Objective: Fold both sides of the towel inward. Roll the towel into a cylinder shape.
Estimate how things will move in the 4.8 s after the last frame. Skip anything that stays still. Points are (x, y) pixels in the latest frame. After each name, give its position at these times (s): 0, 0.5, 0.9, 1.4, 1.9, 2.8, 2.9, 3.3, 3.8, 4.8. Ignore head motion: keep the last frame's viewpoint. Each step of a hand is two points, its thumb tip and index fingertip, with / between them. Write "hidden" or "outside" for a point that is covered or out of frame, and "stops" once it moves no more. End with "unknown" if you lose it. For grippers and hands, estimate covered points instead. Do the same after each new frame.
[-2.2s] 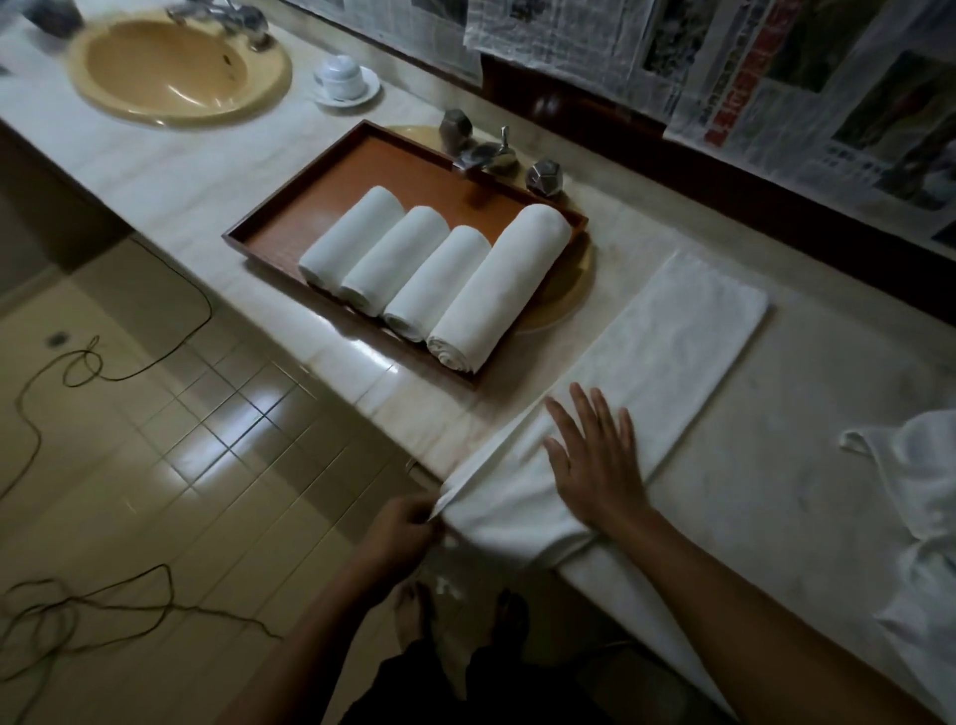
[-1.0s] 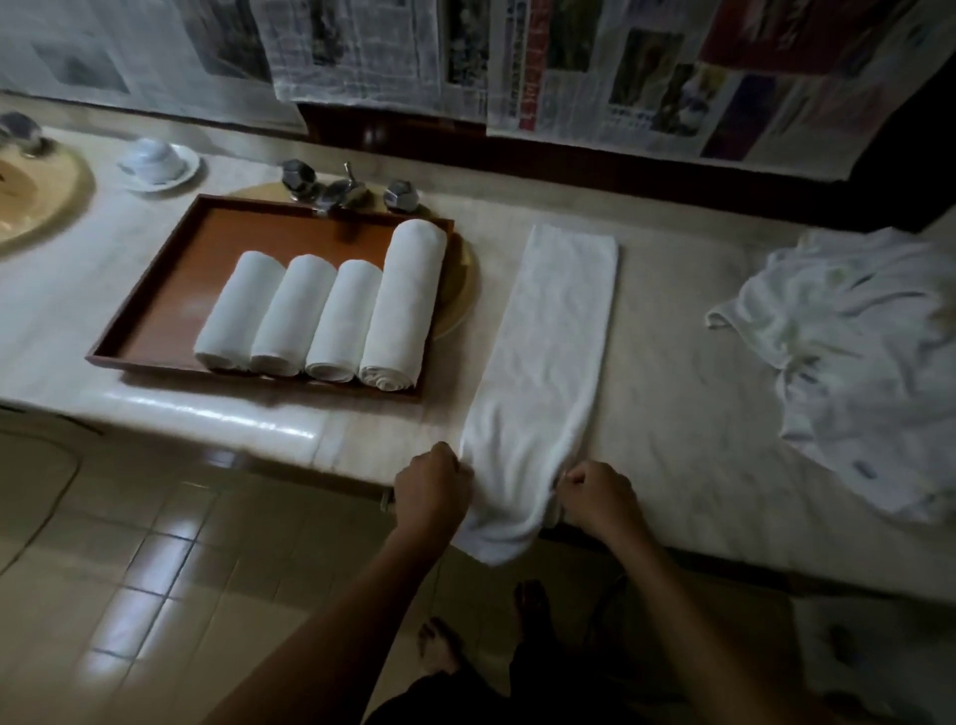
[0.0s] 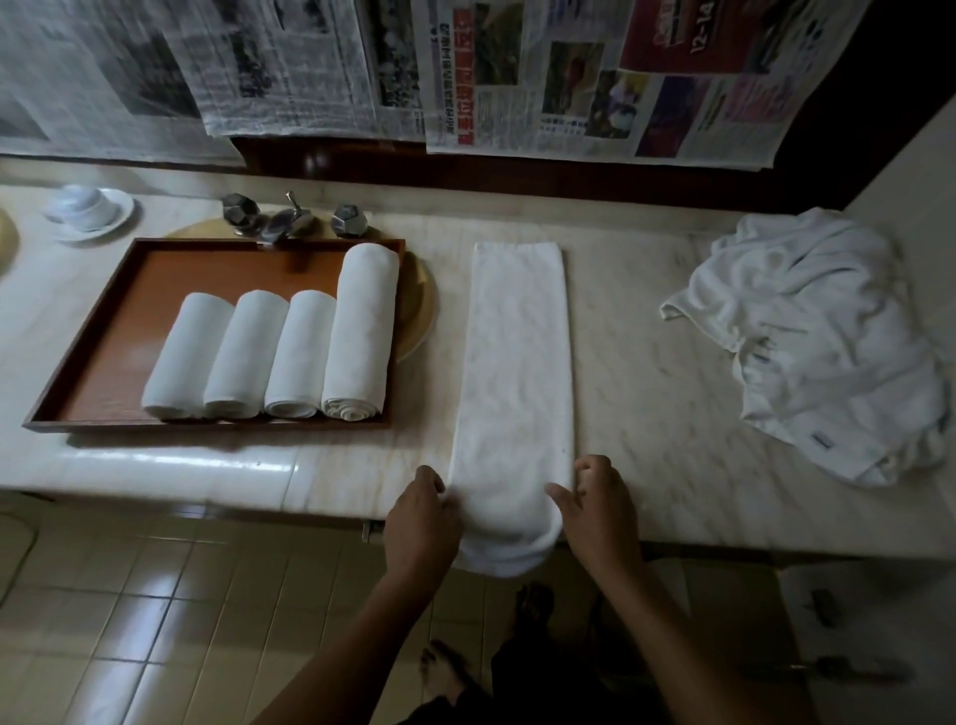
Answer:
white hand towel: (515, 401) (520, 384) (519, 364) (517, 337) (525, 321) (525, 369) (525, 372) (521, 379) (522, 390) (521, 378)
left hand: (448, 497)/(440, 493) (497, 435)/(490, 394) (508, 334)/(501, 307) (494, 256)/(486, 234) (512, 344)/(505, 317) (468, 449)/(460, 420) (458, 475)/(456, 467) (474, 486)/(459, 490) (468, 486)/(461, 492) (511, 510)/(508, 466)
right hand: (550, 489)/(575, 478) (540, 411)/(549, 380) (533, 343)/(541, 314) (535, 265)/(541, 244) (536, 314)/(540, 283) (601, 432)/(597, 420) (600, 482)/(595, 472) (568, 545)/(560, 542) (567, 577)/(572, 577) (534, 510)/(539, 468)

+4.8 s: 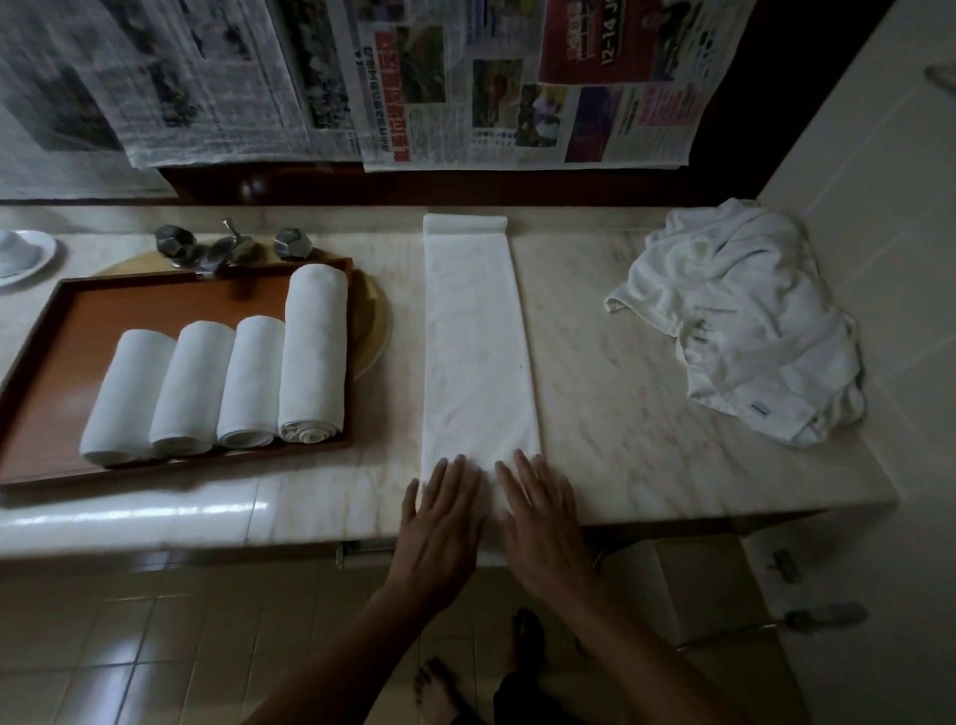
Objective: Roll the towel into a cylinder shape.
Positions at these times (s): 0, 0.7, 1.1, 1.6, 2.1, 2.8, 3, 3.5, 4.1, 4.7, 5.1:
white hand towel: (478, 381) (475, 370) (476, 357) (475, 357) (478, 374) stops
left hand: (480, 511)/(474, 469) (463, 414)/(455, 379) (465, 403)/(453, 369) (461, 505)/(463, 471) (432, 533)/(453, 523) (441, 499)/(441, 496) (434, 553)/(452, 524) (427, 554)/(451, 515) (433, 506)/(435, 496) (430, 513)/(447, 502) (426, 518)/(447, 497)
right hand: (504, 509)/(505, 467) (487, 410)/(491, 377) (494, 399)/(500, 368) (519, 491)/(515, 451) (538, 527)/(522, 517) (532, 509)/(517, 500) (532, 524)/(506, 511) (538, 526)/(509, 509) (544, 505)/(533, 493) (545, 520)/(515, 500) (538, 510)/(509, 489)

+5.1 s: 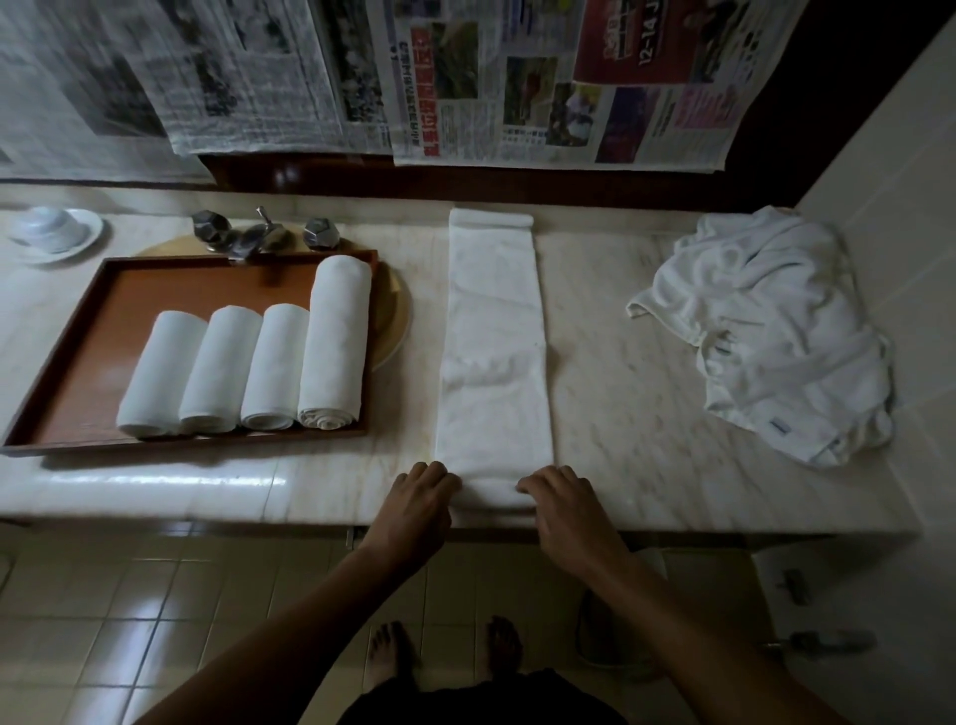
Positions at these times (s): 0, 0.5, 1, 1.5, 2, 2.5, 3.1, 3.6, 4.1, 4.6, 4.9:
white hand towel: (494, 366) (494, 369) (495, 367) (494, 371) (495, 381) (495, 382) (496, 384) (496, 381) (497, 372) (495, 399) (497, 397)
left hand: (433, 511)/(455, 492) (442, 495)/(445, 491) (469, 547)/(493, 487) (438, 554)/(470, 492) (445, 506)/(453, 495) (445, 487)/(449, 490) (467, 521)/(485, 504) (466, 479)/(470, 495) (465, 498)/(481, 452) (456, 528)/(467, 503) (456, 507)/(461, 488)
right hand: (543, 512)/(517, 489) (548, 506)/(529, 489) (525, 535)/(509, 483) (547, 521)/(521, 490) (537, 508)/(527, 502) (529, 547)/(505, 510) (531, 519)/(501, 486) (525, 538)/(505, 491) (527, 504)/(508, 468) (522, 543)/(522, 509) (534, 505)/(528, 491)

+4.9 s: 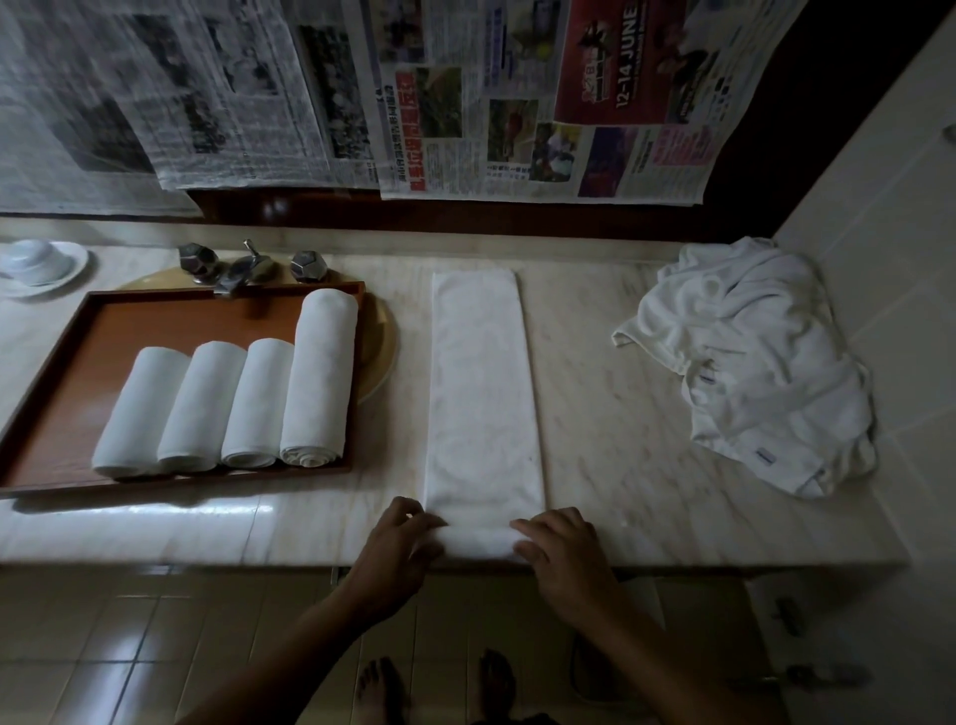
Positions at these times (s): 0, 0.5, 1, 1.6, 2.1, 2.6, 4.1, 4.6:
white hand towel: (482, 431) (483, 428) (480, 411) (482, 441) (482, 439) (481, 428) (477, 443) (478, 434)
left hand: (441, 545)/(446, 525) (446, 545)/(454, 507) (441, 555)/(457, 486) (433, 550)/(440, 529) (439, 525)/(435, 513) (460, 543)/(461, 492) (464, 550)/(463, 498) (456, 517)/(462, 463)
right hand: (520, 543)/(514, 527) (504, 578)/(486, 521) (502, 534)/(485, 488) (502, 542)/(497, 522) (498, 575)/(490, 528) (495, 544)/(490, 480) (498, 547)/(483, 505) (487, 520)/(483, 465)

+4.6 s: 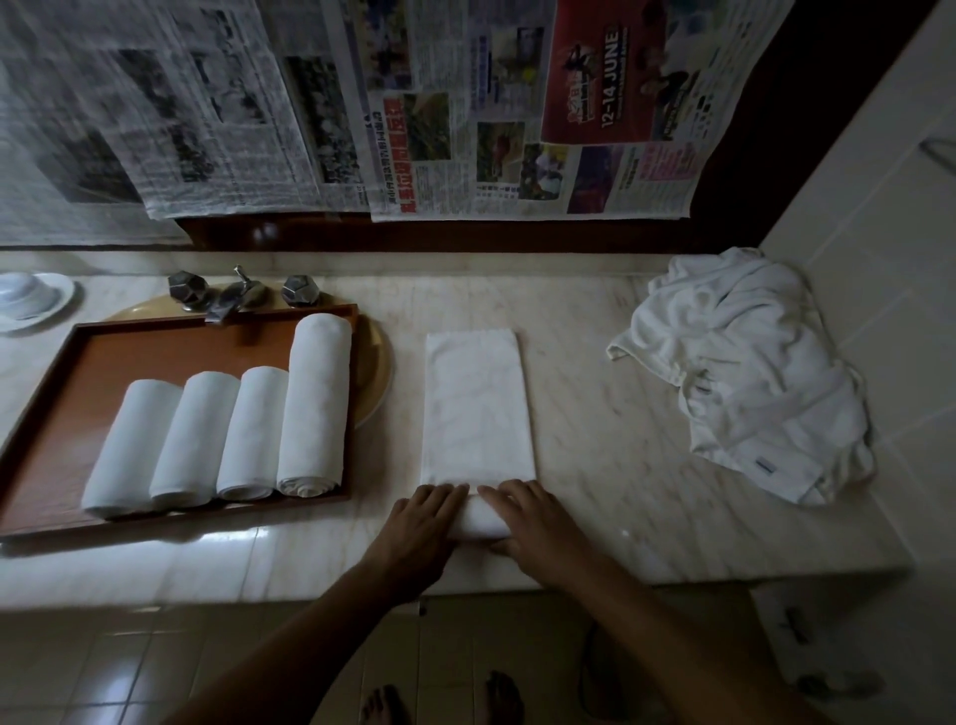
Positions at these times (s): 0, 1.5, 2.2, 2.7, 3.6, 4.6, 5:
white hand towel: (478, 456) (478, 472) (478, 510) (476, 500) (475, 502) (477, 509) (478, 484)
left hand: (459, 543)/(463, 486) (473, 535)/(456, 494) (470, 550)/(455, 539) (464, 515)/(446, 519) (463, 532)/(454, 511) (462, 514)/(440, 494) (456, 524)/(476, 495)
right hand: (491, 544)/(484, 487) (505, 555)/(490, 496) (490, 553)/(500, 534) (493, 563)/(479, 529) (470, 549)/(476, 503) (478, 569)/(475, 515) (481, 511)/(472, 472)

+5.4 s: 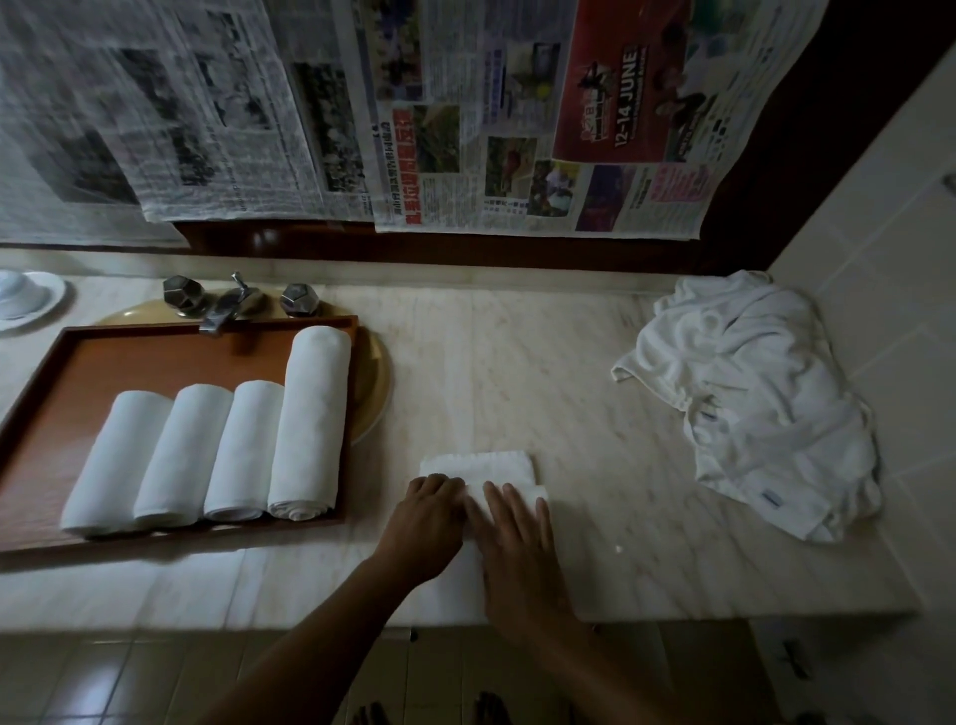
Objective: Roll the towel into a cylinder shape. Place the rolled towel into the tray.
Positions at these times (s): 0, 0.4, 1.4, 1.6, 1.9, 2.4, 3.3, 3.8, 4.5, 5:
white hand towel: (478, 498) (473, 480) (416, 544) (345, 553) (174, 570) outside (50, 473) (41, 474) (25, 473) (25, 473)
left hand: (463, 509)/(465, 502) (433, 478)/(430, 474) (396, 518)/(384, 515) (291, 540)/(289, 523) (87, 570)/(101, 550) outside outside outside outside (115, 598)/(123, 571)
right hand: (486, 577)/(471, 500) (498, 525)/(469, 458) (430, 597)/(426, 499) (379, 542)/(396, 495) (195, 563)/(234, 522) outside (21, 411)/(52, 417) (37, 425)/(51, 430) (83, 452)/(86, 437) (316, 553)/(307, 534)

